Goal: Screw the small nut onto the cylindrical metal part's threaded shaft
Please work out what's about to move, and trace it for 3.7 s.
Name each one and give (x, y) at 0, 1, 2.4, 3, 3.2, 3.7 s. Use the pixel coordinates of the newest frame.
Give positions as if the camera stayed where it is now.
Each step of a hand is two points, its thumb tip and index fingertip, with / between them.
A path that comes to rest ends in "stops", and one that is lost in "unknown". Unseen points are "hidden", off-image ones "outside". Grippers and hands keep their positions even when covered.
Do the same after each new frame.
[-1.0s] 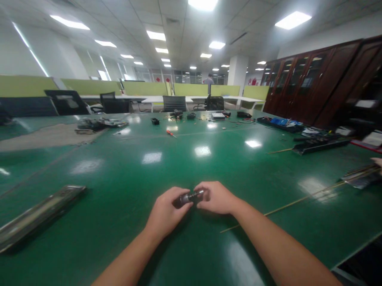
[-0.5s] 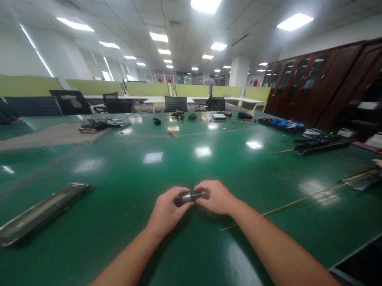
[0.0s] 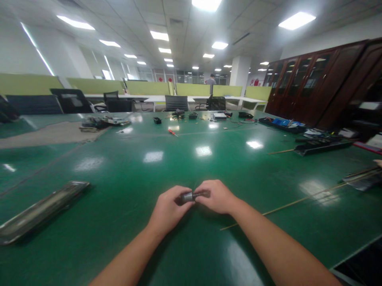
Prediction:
left hand: (191, 201)/(192, 194) (191, 200)/(192, 193) (188, 198)/(190, 190) (187, 198)/(189, 189) stops
right hand: (197, 199)/(193, 196) (197, 198)/(194, 195) (199, 196)/(197, 194) (200, 195)/(199, 193) (201, 194)/(199, 192) (204, 193)/(201, 190)

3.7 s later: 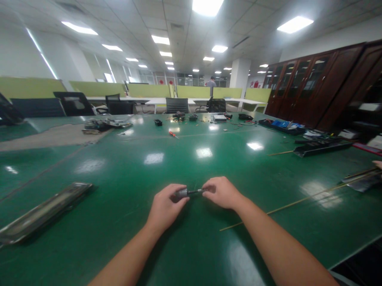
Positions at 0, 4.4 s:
left hand: (187, 197)/(187, 189) (131, 196)/(126, 186)

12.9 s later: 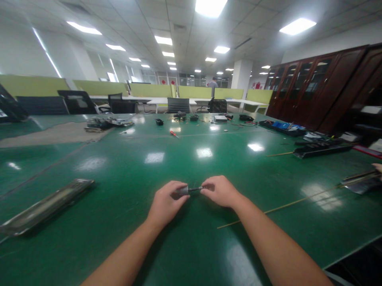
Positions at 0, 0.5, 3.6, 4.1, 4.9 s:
right hand: (202, 191)/(200, 190) (202, 190)/(201, 189) (199, 185)/(196, 180) stops

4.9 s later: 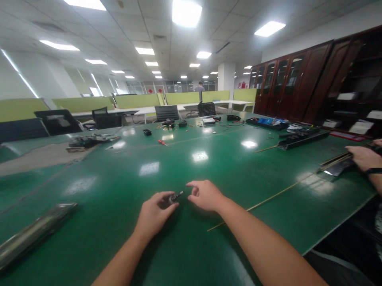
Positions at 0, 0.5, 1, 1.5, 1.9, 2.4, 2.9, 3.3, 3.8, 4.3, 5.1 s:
left hand: (178, 202)/(175, 193) (177, 206)/(174, 193) (179, 208)/(178, 201) (179, 208)/(178, 201) (179, 207)/(178, 201) (178, 207)/(177, 201) (178, 207)/(177, 200) (177, 207)/(176, 200) (176, 207)/(176, 200) (176, 206)/(174, 199) (174, 205)/(174, 198)
right hand: (190, 198)/(185, 186) (187, 204)/(182, 193) (184, 206)/(181, 201) (183, 206)/(181, 203) (184, 204)/(182, 202) (185, 205)/(183, 202) (185, 204)/(184, 201) (186, 203)/(184, 200) (186, 202)/(185, 200) (188, 200)/(186, 198) (189, 198)/(188, 196)

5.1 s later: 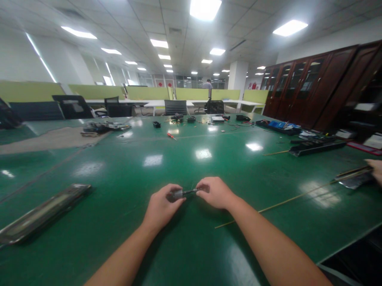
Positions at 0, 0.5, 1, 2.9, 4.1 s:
right hand: (197, 193)/(196, 191) (198, 193)/(197, 190) (199, 191)/(197, 190) (192, 193)/(190, 189) (196, 195)/(190, 184)

